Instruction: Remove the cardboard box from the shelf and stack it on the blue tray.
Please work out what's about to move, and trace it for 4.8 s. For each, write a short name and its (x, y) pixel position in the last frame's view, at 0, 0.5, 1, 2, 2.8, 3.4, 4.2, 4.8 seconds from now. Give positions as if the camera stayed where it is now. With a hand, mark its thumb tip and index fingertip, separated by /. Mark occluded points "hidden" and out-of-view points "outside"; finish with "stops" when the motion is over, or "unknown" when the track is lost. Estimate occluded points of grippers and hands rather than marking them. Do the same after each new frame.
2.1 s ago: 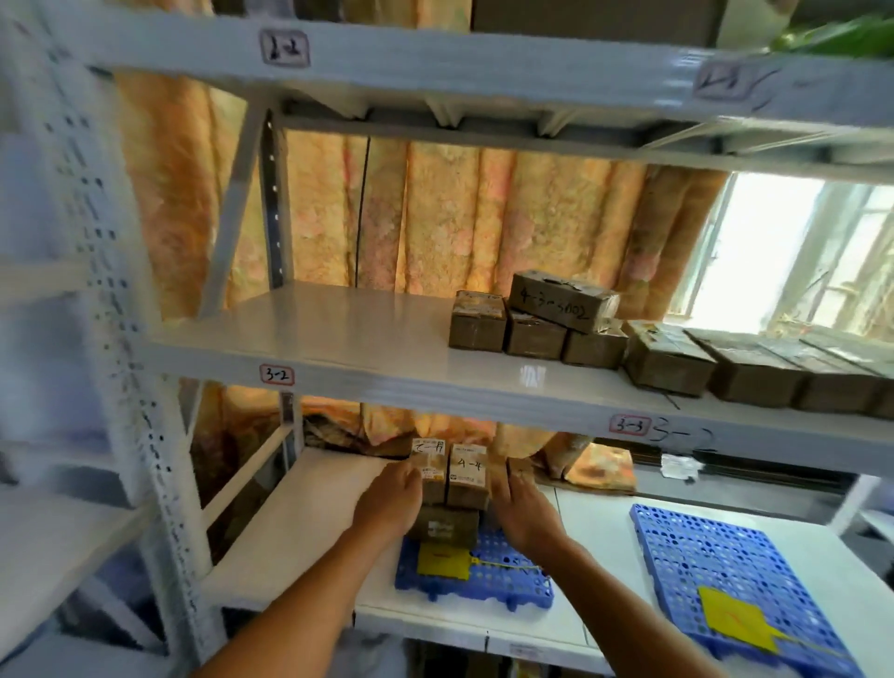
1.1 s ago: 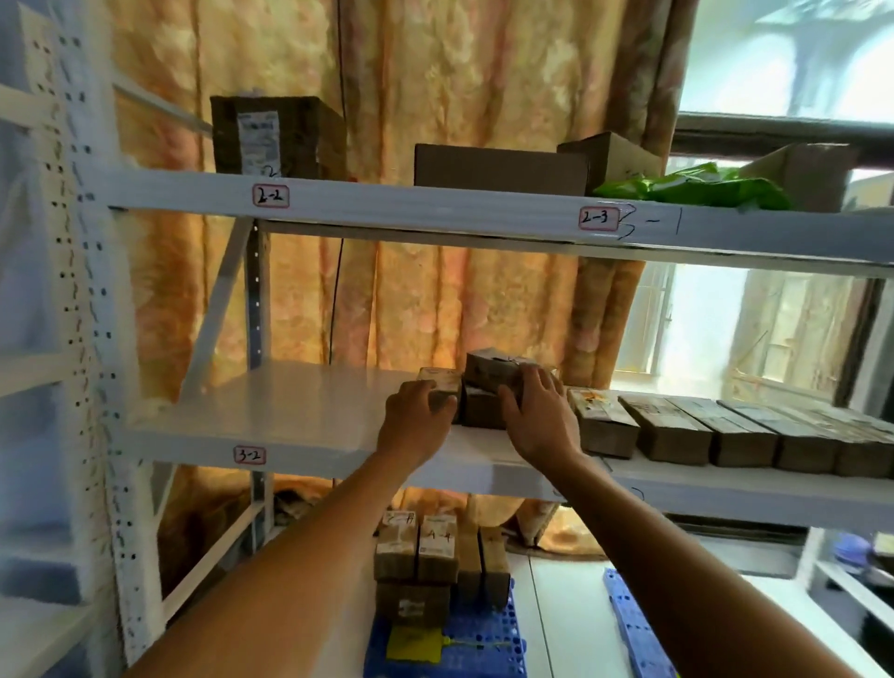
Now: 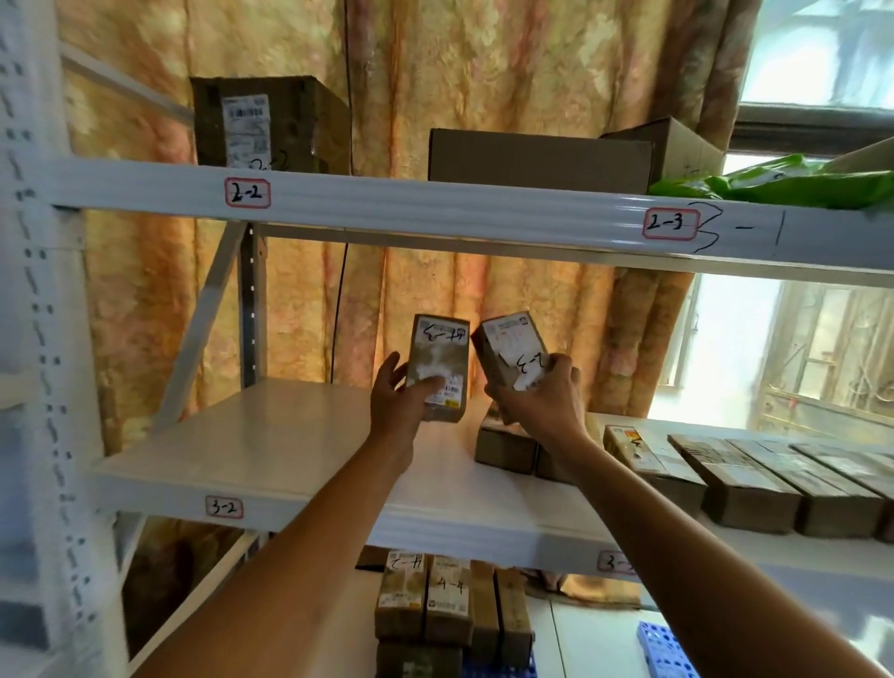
small cardboard box with white label and yellow corner: (439, 366) (445, 394) (428, 571) (389, 603) (407, 582) (425, 563) (424, 577) (421, 581)
cardboard box with white label marked 2-3: (511, 355) (517, 395) (539, 589) (489, 613) (496, 601) (500, 588) stops
left hand: (443, 381)/(397, 359) (454, 432)/(404, 382) (451, 675)/(421, 596) (380, 604)/(367, 611) (405, 548)/(397, 553) (433, 568)/(409, 577) (384, 580)/(383, 575) (384, 612)/(399, 604)
right hand: (486, 383)/(541, 362) (513, 424)/(546, 392) (577, 668)/(596, 619) (494, 632)/(507, 631) (514, 587)/(513, 594) (429, 603)/(437, 573) (446, 610)/(452, 581) (527, 624)/(518, 630)

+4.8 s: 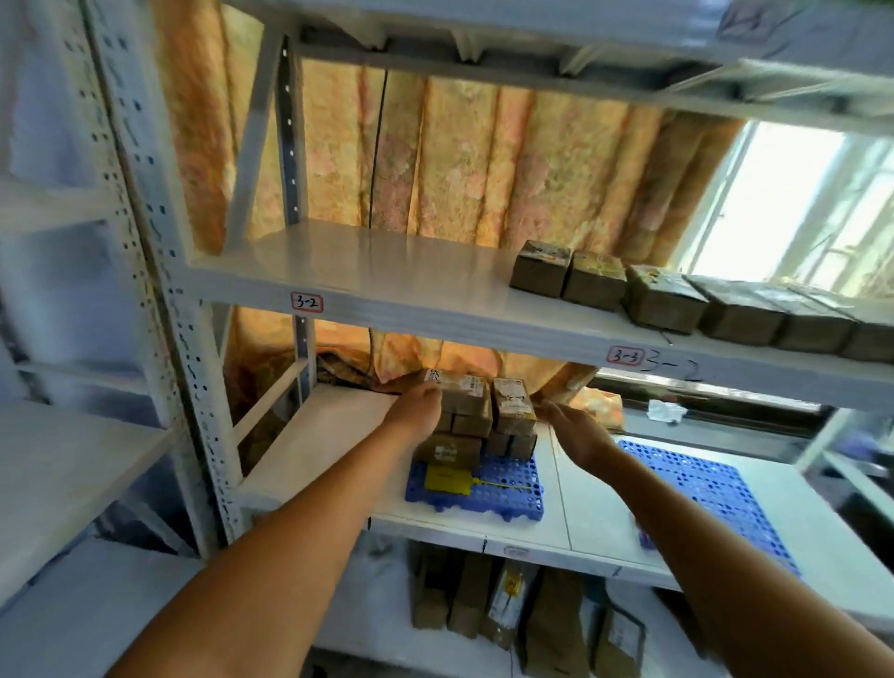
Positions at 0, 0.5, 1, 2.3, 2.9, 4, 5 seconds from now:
cardboard box with label marked 4-2: (541, 267) (541, 267) (541, 267) (565, 242) (544, 235) (768, 546) (646, 455)
plain taped cardboard box: (595, 280) (595, 280) (595, 280) (624, 249) (616, 255) stops
cardboard box with orange and white label marked 3-3: (664, 298) (664, 298) (664, 298) (678, 260) (709, 243) (849, 568) (706, 474)
left hand: (437, 386)/(445, 387) (614, 426)/(614, 430) (765, 392)/(739, 378) (576, 261)/(539, 251) (553, 244)/(526, 233) (831, 598)/(770, 557) (667, 462)/(639, 453)
right hand: (547, 399)/(536, 410) (711, 441)/(703, 427) (836, 430)/(841, 401) (679, 276)/(703, 257) (686, 270)/(740, 242) outside/(887, 564) (721, 477)/(731, 478)

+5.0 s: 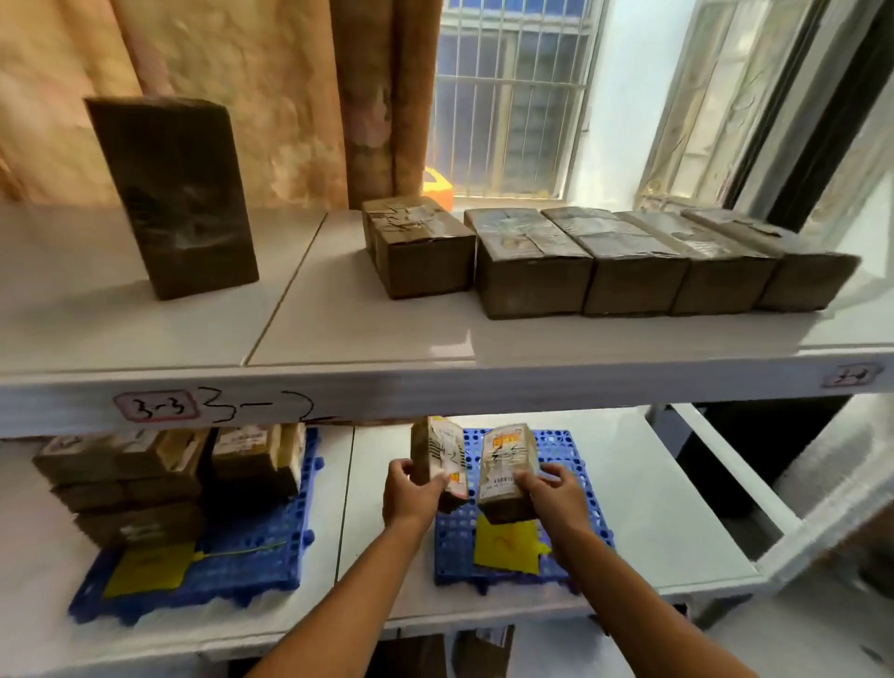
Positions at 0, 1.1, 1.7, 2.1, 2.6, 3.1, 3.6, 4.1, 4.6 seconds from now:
cardboard box with label marked 4-2: (440, 460) (456, 453) (455, 445) stops
plain taped cardboard box: (182, 196) (182, 196) (182, 196) (182, 196) (182, 196) (182, 196) (153, 172) (190, 196) (137, 194)
cardboard box with orange and white label marked 3-3: (507, 471) (490, 449) stops
brown cardboard box marked 4-4: (418, 245) (418, 245) (418, 245) (418, 245) (418, 245) (418, 245) (430, 245) (314, 234) (258, 194)
left hand: (449, 474)/(420, 467) (447, 445)/(435, 431) (429, 428)/(420, 398) (163, 535)/(254, 476) outside (110, 236)/(94, 208) (202, 244)/(172, 223) (197, 249)/(148, 214) (164, 212)/(135, 170)
right hand: (517, 476)/(535, 470) (519, 451)/(522, 452) (529, 454)/(533, 427) (527, 567)/(538, 476) (215, 384)/(299, 309) (218, 242)/(311, 191) (338, 231)/(384, 186) (324, 214)/(376, 222) (253, 226)/(334, 153)

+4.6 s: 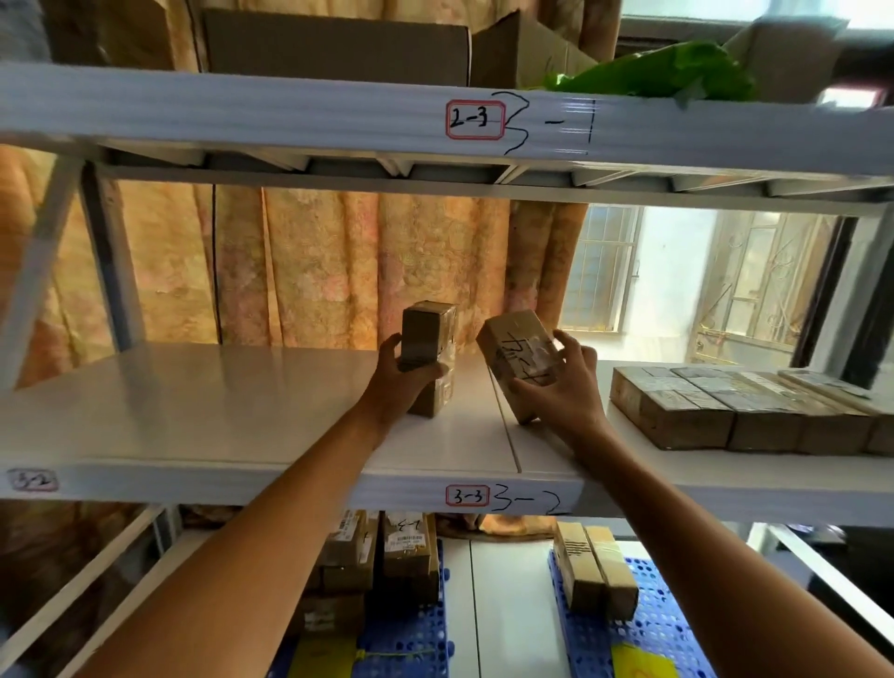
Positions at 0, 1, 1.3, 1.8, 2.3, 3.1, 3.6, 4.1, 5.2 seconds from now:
plain taped cardboard box: (427, 356) (468, 367) (518, 417) outside outside (591, 587) (644, 576) (724, 587) (692, 602)
brown cardboard box marked 4-4: (521, 363) (540, 376) (608, 418) outside outside (649, 576) (643, 587) stops
left hand: (444, 367)/(415, 339) (465, 378)/(465, 356) (518, 434)/(510, 395) outside (623, 675)/outside (581, 575)/(587, 585) (644, 556)/(631, 562) (619, 547)/(608, 539) (606, 571)/(584, 561)
right hand: (507, 380)/(546, 335) (532, 373)/(534, 365) (605, 425)/(616, 396) outside outside (649, 578)/(667, 573) (690, 542)/(681, 546) (726, 561)/(718, 576) (744, 597)/(748, 597)

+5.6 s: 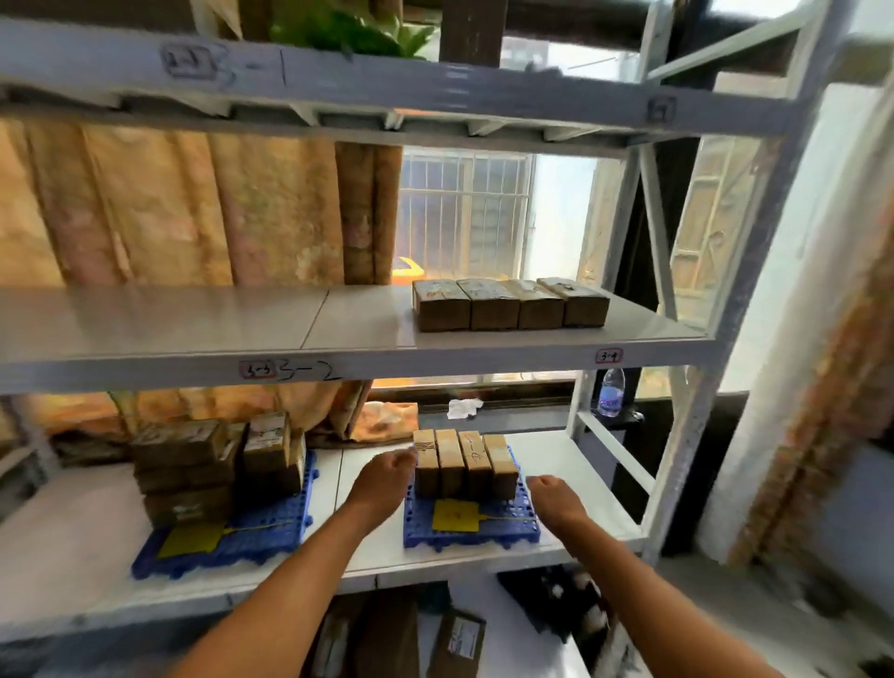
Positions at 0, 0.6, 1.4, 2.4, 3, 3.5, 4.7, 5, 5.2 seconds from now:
cardboard box with white and orange label: (441, 305) (441, 305) (438, 280) (427, 274) (418, 347) (388, 470) (427, 442) stops
cardboard box with white label marked 5-4: (576, 301) (576, 301) (566, 280) (590, 261) (496, 360) (458, 465) (463, 433) stops
left hand: (410, 451)/(419, 466) (421, 313)/(435, 327) (433, 281)/(419, 271) (428, 292)/(421, 286) (420, 373)/(418, 351) (382, 501)/(385, 481) (417, 432)/(420, 441) (417, 433)/(420, 442) (420, 431)/(422, 432)
right hand: (535, 480)/(531, 496) (561, 337)/(563, 331) (565, 280)/(583, 280) (594, 287)/(600, 276) (520, 387)/(512, 373) (481, 500)/(484, 475) (473, 432)/(472, 438) (481, 424)/(484, 431) (504, 448)/(510, 456)

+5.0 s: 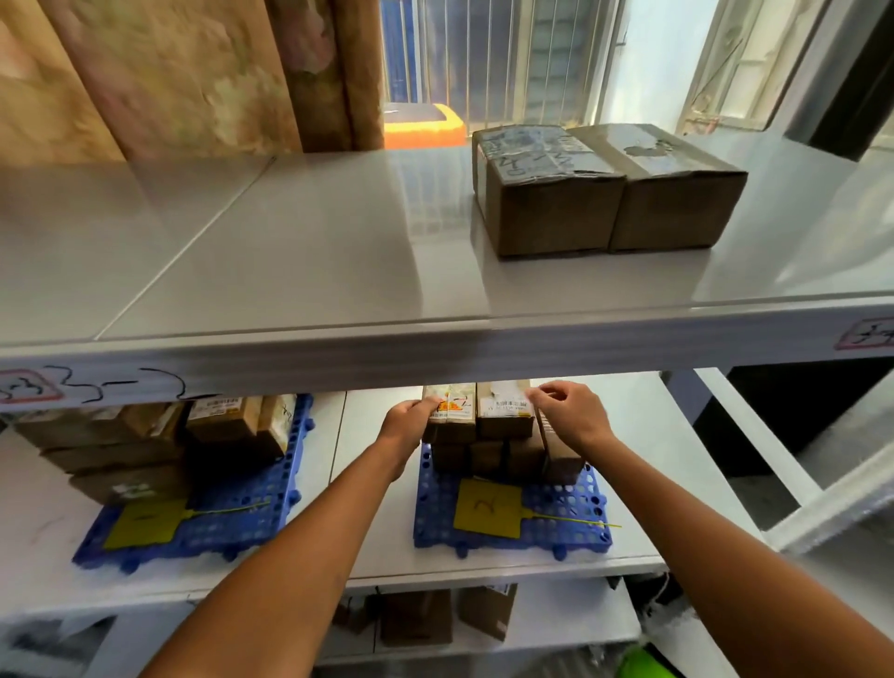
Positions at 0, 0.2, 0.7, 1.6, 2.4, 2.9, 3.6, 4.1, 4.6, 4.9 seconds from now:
plain taped cardboard box: (560, 450) (557, 433) (553, 428) (563, 462) stops
cardboard box with grey label marked 4-3: (546, 190) (546, 190) (546, 190) (546, 190) (539, 195) (538, 134) (473, 362) (442, 465) (438, 392) (451, 392)
brown cardboard box with clear tape: (661, 186) (661, 186) (661, 186) (661, 186) (648, 186) (688, 111) (676, 408) (590, 469) (571, 400) (559, 405)
left hand: (434, 397)/(440, 406) (437, 395)/(442, 393) (440, 396)/(449, 400) (396, 426)/(396, 412) (502, 128)/(489, 212) (563, 170)/(512, 106) (455, 516)/(393, 386) (407, 535)/(389, 473) (417, 377)/(420, 374) (432, 367)/(439, 374)
right hand: (532, 388)/(536, 392) (566, 417)/(573, 424) (558, 417)/(552, 422) (585, 455)/(571, 463) (747, 114)/(770, 150) (712, 138)/(749, 94) (752, 567)/(749, 393) (610, 523)/(623, 480) (585, 401)/(590, 409) (574, 400)/(575, 408)

